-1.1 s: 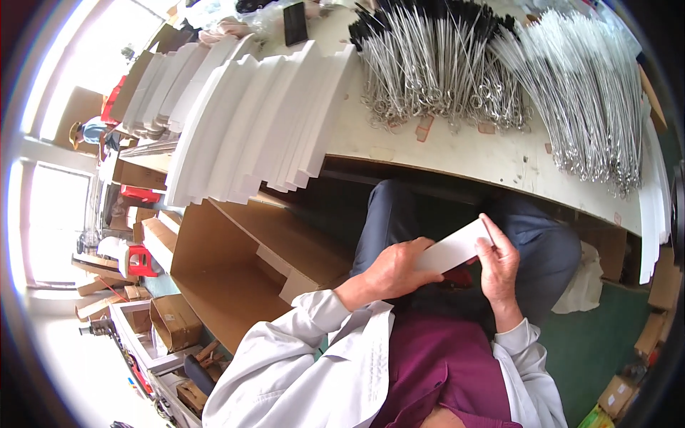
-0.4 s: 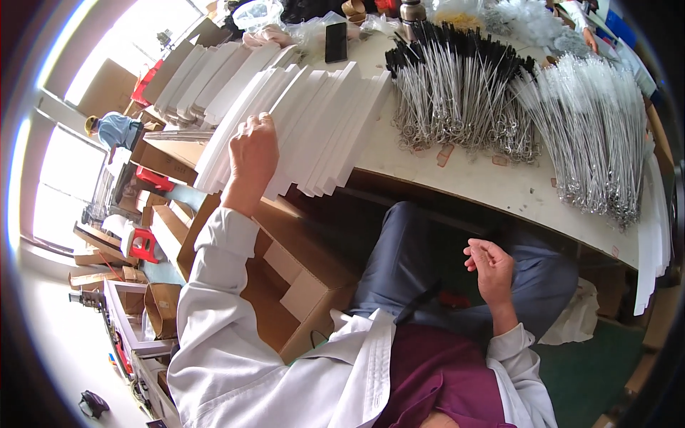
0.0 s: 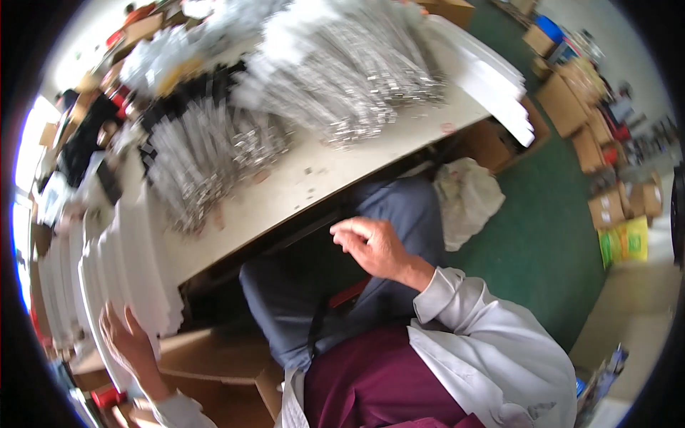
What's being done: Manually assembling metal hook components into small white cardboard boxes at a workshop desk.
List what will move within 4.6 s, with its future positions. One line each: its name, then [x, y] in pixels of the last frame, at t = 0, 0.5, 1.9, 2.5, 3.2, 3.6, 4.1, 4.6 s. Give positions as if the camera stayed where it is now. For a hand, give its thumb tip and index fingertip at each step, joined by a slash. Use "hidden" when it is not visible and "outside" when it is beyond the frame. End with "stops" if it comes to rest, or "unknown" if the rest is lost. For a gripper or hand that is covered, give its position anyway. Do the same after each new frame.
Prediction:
long white cardboard box blank with end flaps: [487, 86] [481, 88] [325, 200] [269, 271] [267, 288] [260, 294] [259, 288] [266, 277]
left hand: [124, 310]/[109, 303] [241, 282]/[233, 268] [347, 276]/[346, 242] [305, 269]/[292, 230] [302, 277]/[289, 244] [303, 280]/[292, 247] [303, 282]/[293, 248] [299, 278]/[284, 243]
right hand: [342, 233]/[337, 228] [502, 129]/[516, 110] [413, 239]/[416, 195] [347, 252]/[333, 217] [326, 256]/[330, 239] [322, 256]/[325, 251] [329, 256]/[328, 234] [326, 257]/[309, 227]

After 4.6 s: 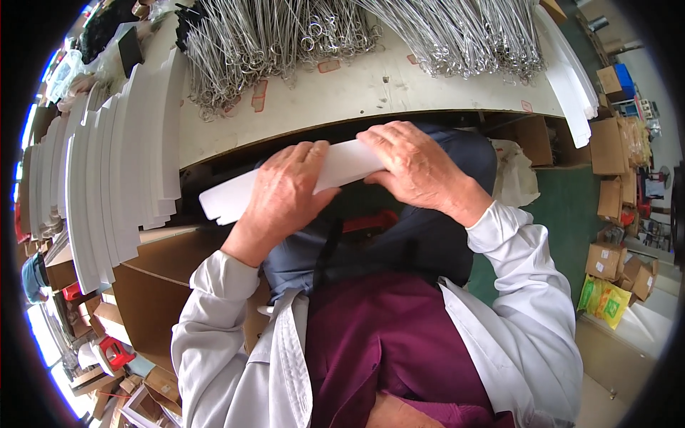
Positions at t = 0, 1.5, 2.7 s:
long white cardboard box blank with end flaps: [298, 178] [311, 116] [323, 180]
left hand: [330, 191]/[328, 145] [316, 138]/[300, 97] [330, 206]/[311, 168]
right hand: [368, 177]/[363, 137] [343, 135]/[329, 94] [365, 175]/[374, 138]

